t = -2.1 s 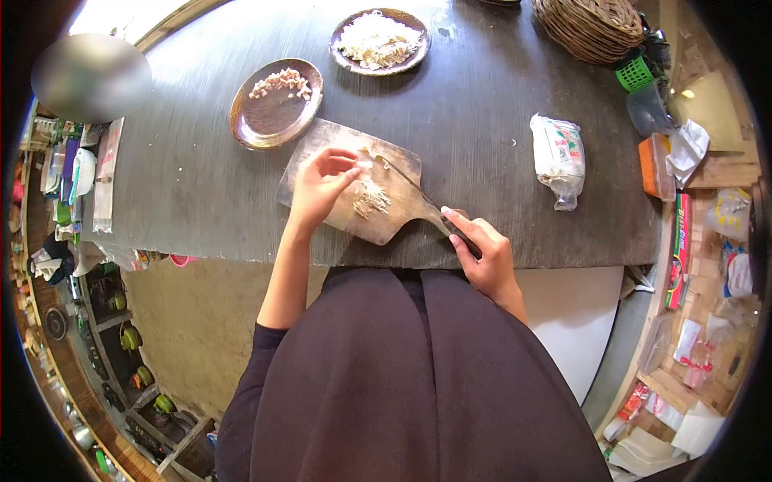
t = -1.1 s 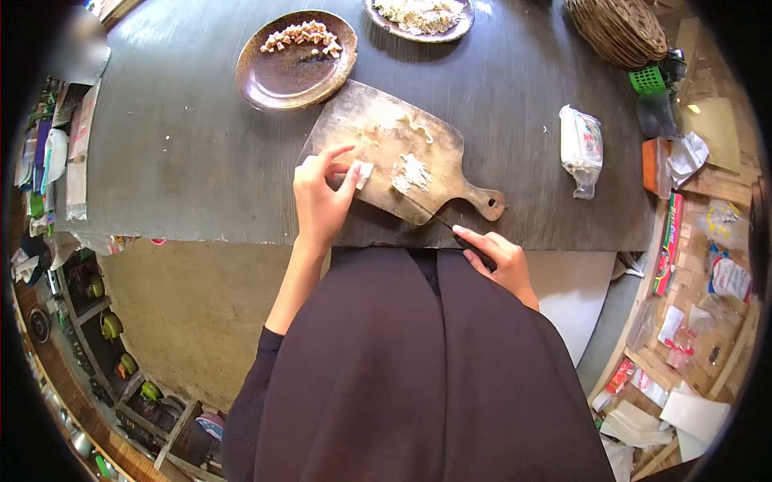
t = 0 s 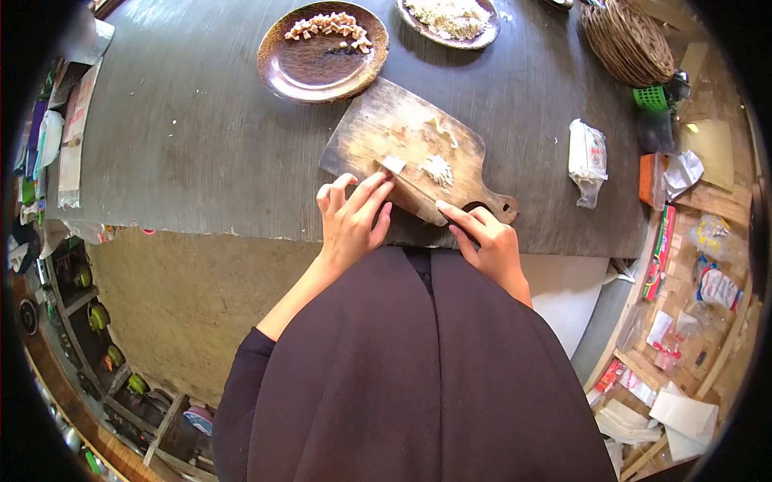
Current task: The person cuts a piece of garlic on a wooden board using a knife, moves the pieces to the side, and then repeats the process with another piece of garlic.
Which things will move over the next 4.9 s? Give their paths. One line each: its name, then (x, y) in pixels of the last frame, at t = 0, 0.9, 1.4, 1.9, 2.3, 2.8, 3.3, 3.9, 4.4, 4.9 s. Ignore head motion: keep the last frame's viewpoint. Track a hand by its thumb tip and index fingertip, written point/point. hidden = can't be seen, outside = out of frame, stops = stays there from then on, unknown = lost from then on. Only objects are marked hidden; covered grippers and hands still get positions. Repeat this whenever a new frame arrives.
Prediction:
black-handled kitchen knife: (431, 199) (443, 206) (460, 208) (456, 224) (451, 230) (456, 232) (448, 238) (439, 231) (452, 232) (452, 239)
white garlic piece: (386, 172) (388, 177) (388, 177) (397, 189) (404, 192) stops
square white garlic piece: (394, 164) (394, 151) (394, 142) stops
left hand: (385, 207)/(388, 182) (376, 202)/(383, 178) (380, 198)/(383, 173) (389, 197)/(390, 186) (399, 204)/(397, 192) (398, 218)/(408, 194) stops
right hand: (454, 229)/(443, 205) (462, 238)/(455, 213) (474, 246)/(474, 218) (466, 260)/(468, 235) (459, 266)/(461, 239) (463, 267)/(465, 242) (456, 273)/(456, 248) (448, 270)/(447, 241) (458, 270)/(459, 241) (461, 274)/(462, 246)

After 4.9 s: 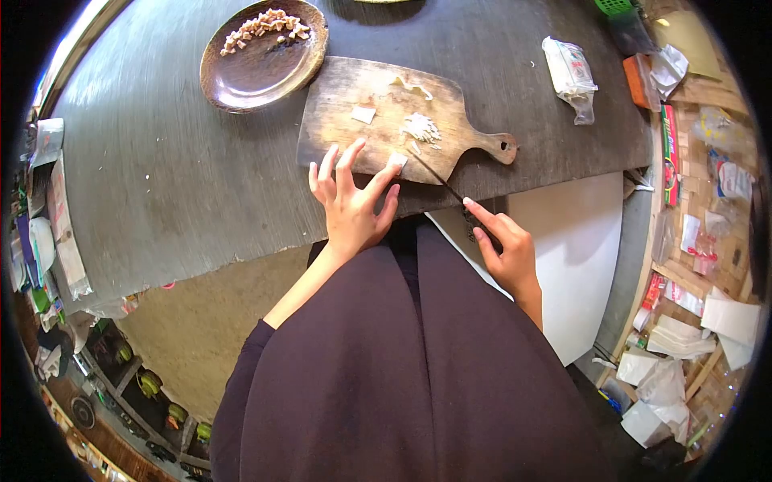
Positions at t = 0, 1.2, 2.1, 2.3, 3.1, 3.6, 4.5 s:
left hand: (391, 189)/(397, 168) (389, 173)/(396, 160) stops

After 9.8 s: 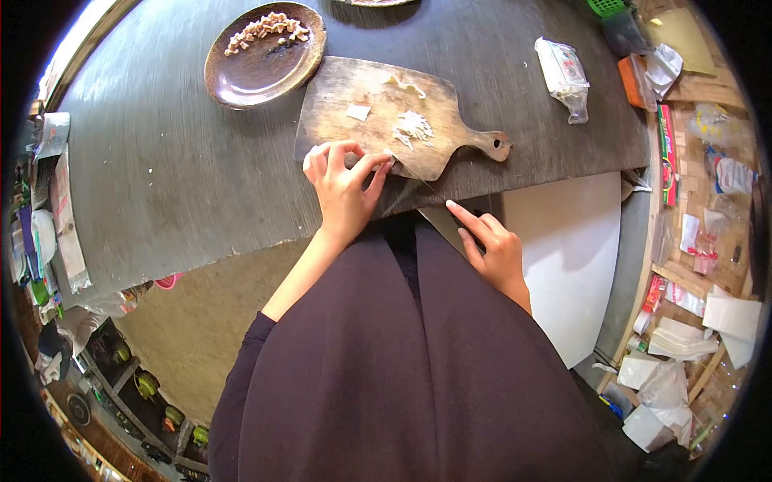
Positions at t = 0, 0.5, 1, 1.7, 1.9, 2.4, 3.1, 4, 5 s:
black-handled kitchen knife: (442, 198) (439, 187) (436, 190) (445, 203) (437, 192) (434, 189) (435, 189) (445, 187) (423, 183)
right hand: (461, 231)/(449, 203) (460, 222)/(447, 194) (457, 226)/(445, 197) (465, 235)/(453, 208) (461, 227)/(447, 199) (456, 224)/(443, 197) (457, 224)/(443, 195) (464, 221)/(452, 193) (447, 217)/(432, 189)

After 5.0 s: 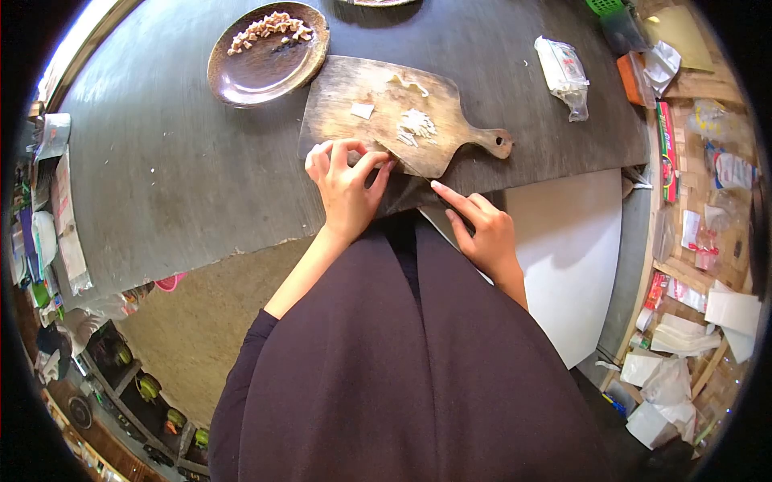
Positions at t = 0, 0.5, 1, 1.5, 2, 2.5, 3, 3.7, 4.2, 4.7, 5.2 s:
black-handled kitchen knife: (427, 180) (448, 197) (446, 186) (437, 187) (435, 186) (446, 198) (447, 177) (439, 188) (444, 195) (445, 193) (451, 178)
right hand: (451, 214)/(436, 186) (470, 230)/(458, 203) (466, 221)/(455, 192) (459, 221)/(446, 194) (455, 220)/(441, 192) (469, 231)/(456, 204) (466, 213)/(454, 184) (463, 224)/(449, 194) (466, 226)/(451, 198) (467, 227)/(453, 199) (469, 213)/(457, 185)

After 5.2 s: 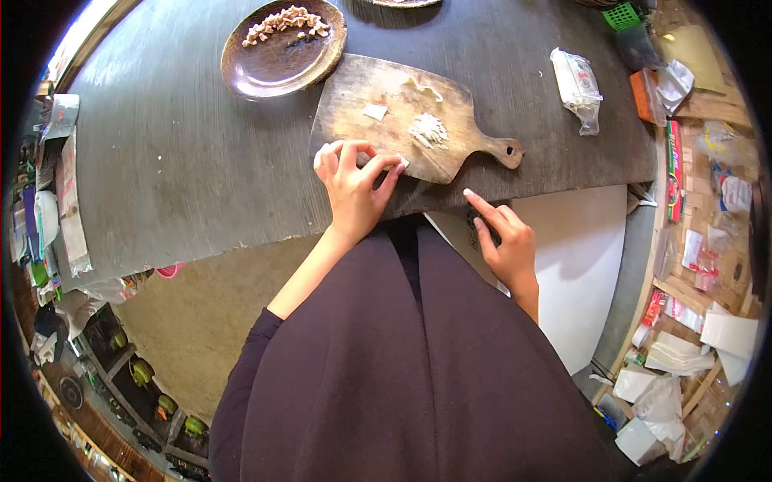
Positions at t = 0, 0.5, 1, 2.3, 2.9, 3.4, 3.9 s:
black-handled kitchen knife: (460, 186) (449, 196) (438, 189) (446, 193) (443, 191) (455, 204) (443, 193)
right hand: (476, 221)/(466, 193) (469, 230)/(458, 202) (464, 226)/(450, 196) (466, 227)/(454, 200) (464, 226)/(451, 198) (474, 237)/(463, 209) (466, 228)/(453, 200)

